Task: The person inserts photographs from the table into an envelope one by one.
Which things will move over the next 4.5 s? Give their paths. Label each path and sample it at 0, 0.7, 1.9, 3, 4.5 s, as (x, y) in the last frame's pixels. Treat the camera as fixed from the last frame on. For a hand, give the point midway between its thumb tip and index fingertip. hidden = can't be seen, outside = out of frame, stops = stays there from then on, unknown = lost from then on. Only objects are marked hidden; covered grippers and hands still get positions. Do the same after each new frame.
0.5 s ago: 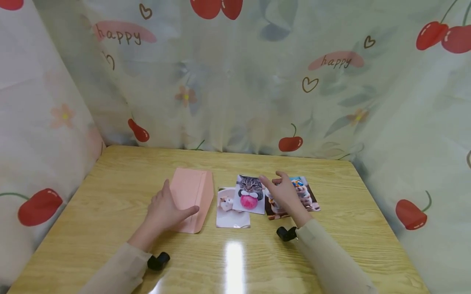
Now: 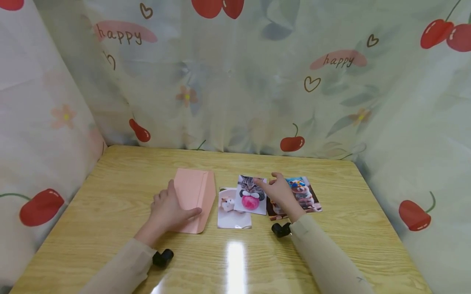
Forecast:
pink envelope: (194, 199) (192, 199) (199, 189) (210, 187) (209, 183)
photo of cat with pink ball: (251, 194) (251, 195) (252, 192) (251, 173) (232, 186)
left hand: (187, 193) (184, 201) (186, 194) (198, 192) (201, 190)
right hand: (263, 175) (260, 181) (261, 181) (263, 169) (244, 179)

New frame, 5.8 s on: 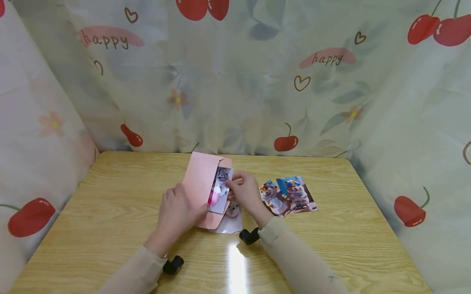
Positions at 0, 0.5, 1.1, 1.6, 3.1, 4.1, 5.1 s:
photo of cat with pink ball: (220, 190) (214, 193) (211, 196) (205, 191) hidden hidden hidden
photo of white hamster on dark background: (273, 198) (273, 198) (273, 198) (273, 198) (267, 201) (266, 199) (255, 170)
left hand: (196, 196) (195, 197) (196, 197) (189, 198) (187, 201) (188, 201) (193, 200)
right hand: (228, 180) (220, 183) (216, 186) (237, 177) (272, 187) (274, 184) (269, 165)

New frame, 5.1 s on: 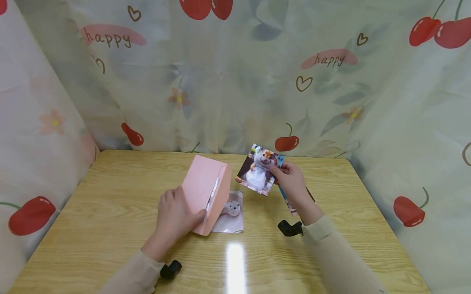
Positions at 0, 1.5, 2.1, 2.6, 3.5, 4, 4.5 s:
photo of white hamster on dark background: (260, 170) (227, 190) (225, 193) (221, 194) (218, 198) (216, 198) (213, 197)
right hand: (270, 165) (240, 182) (236, 183) (231, 182) (226, 187) (221, 189) (228, 180)

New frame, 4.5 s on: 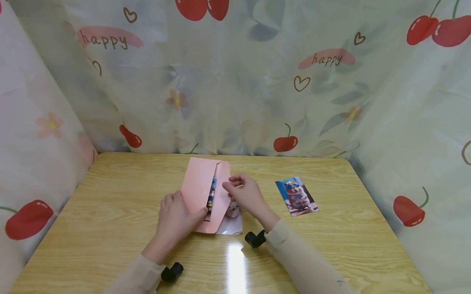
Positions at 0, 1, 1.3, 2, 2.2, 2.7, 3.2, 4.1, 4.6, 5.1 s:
blue photo of hamster in sunglasses: (297, 197) (297, 197) (297, 197) (290, 197) (290, 197) (291, 197) (290, 198) (287, 200) (274, 194) (262, 175)
right hand: (226, 181) (279, 177) (287, 179) (293, 183) (293, 183) (294, 185) (293, 185) (293, 190) (285, 184) (278, 172)

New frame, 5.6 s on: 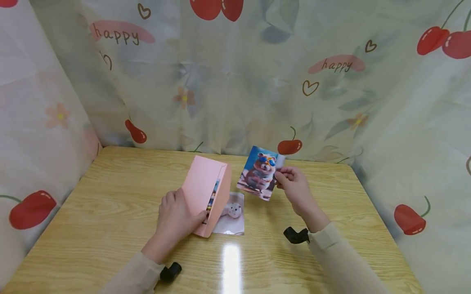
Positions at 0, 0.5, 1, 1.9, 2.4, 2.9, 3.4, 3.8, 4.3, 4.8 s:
blue photo of hamster in sunglasses: (260, 173) (256, 172) (250, 173) (240, 178) (233, 183) (228, 192) (228, 192) (226, 192) (222, 194) (221, 197)
right hand: (276, 171) (270, 168) (265, 171) (253, 179) (245, 185) (242, 188) (240, 184) (239, 184) (233, 183) (232, 186)

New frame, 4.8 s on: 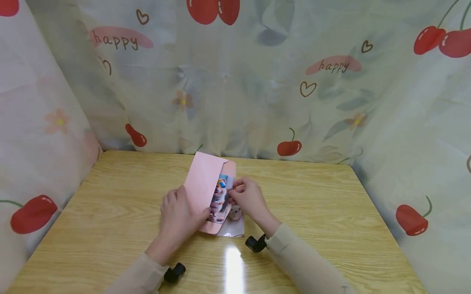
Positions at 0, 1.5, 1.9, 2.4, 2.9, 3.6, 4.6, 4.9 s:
pink envelope: (205, 190) (197, 193) (191, 194) (191, 195) (191, 196) (192, 196) stops
blue photo of hamster in sunglasses: (220, 198) (203, 194) (199, 195) (198, 196) (198, 197) (199, 197) stops
pale photo of two white hamsters: (233, 220) (233, 220) (233, 220) (233, 220) (227, 216) (224, 216) (229, 208) (238, 196)
left hand: (198, 198) (187, 199) (182, 200) unknown
right hand: (231, 187) (230, 182) (239, 186) (239, 191) (237, 195) (238, 195) (249, 186) (259, 177)

